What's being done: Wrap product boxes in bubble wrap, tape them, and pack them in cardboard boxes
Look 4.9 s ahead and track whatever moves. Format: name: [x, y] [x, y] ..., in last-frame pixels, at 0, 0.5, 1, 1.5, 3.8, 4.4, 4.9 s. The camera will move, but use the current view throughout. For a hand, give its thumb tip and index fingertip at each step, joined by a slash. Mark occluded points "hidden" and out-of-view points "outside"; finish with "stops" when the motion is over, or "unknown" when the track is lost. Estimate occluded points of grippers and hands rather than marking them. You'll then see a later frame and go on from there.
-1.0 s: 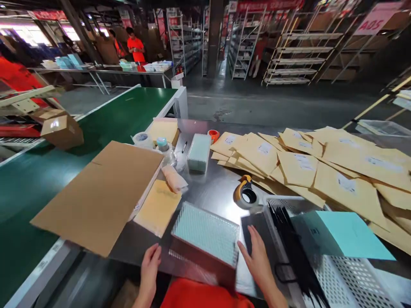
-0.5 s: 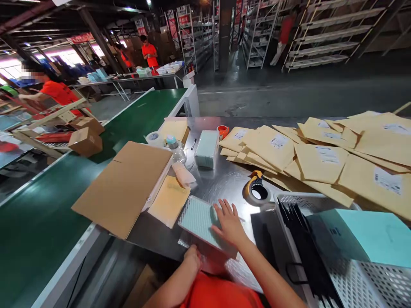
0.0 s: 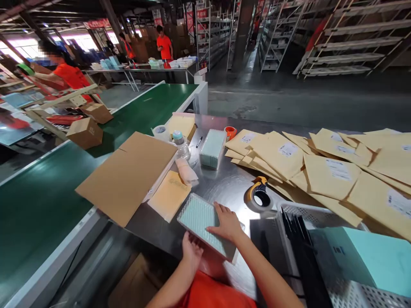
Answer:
bubble-wrapped teal product box: [205, 228] [210, 221] [221, 219] [218, 233] [215, 246] [215, 240] [211, 228]
yellow tape dispenser: [258, 195] [258, 195] [258, 195] [258, 195] hidden outside [241, 243]
left hand: [190, 230]/[196, 231] [205, 210]/[203, 206] [223, 230]/[228, 201] [222, 250]/[230, 221] [205, 245]/[208, 212] [208, 246]/[212, 218] [212, 249]/[215, 218]
right hand: [208, 228]/[214, 203] [213, 222]/[221, 214] [213, 233]/[216, 236] [251, 267]/[249, 273] unknown

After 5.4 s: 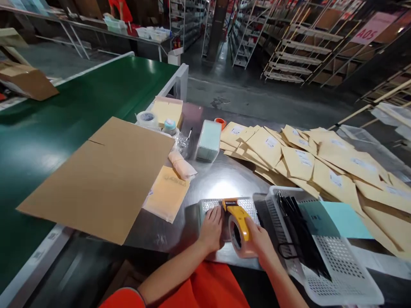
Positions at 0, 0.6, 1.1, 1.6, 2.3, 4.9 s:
bubble-wrapped teal product box: [228, 224] [231, 223] [231, 222] [232, 221] [232, 226] [228, 205]
yellow tape dispenser: [239, 228] [239, 226] [240, 225] [241, 224] [239, 226] [240, 236]
left hand: [223, 240]/[223, 211] [231, 194]/[229, 193] [228, 193]/[223, 197] [227, 189]/[223, 188] [219, 238]/[218, 204] [213, 194]/[208, 187]
right hand: [245, 215]/[242, 226] [246, 218]/[242, 229] [248, 220]/[240, 229] [250, 220]/[242, 230] [244, 216]/[240, 227] [239, 234]/[234, 242]

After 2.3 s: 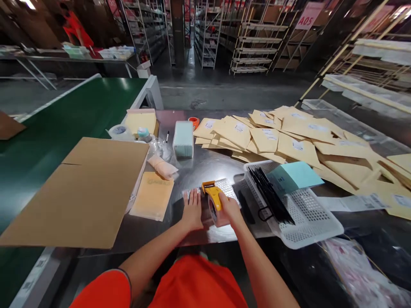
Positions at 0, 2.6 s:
bubble-wrapped teal product box: [209, 204] [204, 188]
left hand: [205, 220]/[199, 192] [192, 183]/[190, 179]
right hand: [219, 193]/[217, 203] [217, 208]/[215, 217]

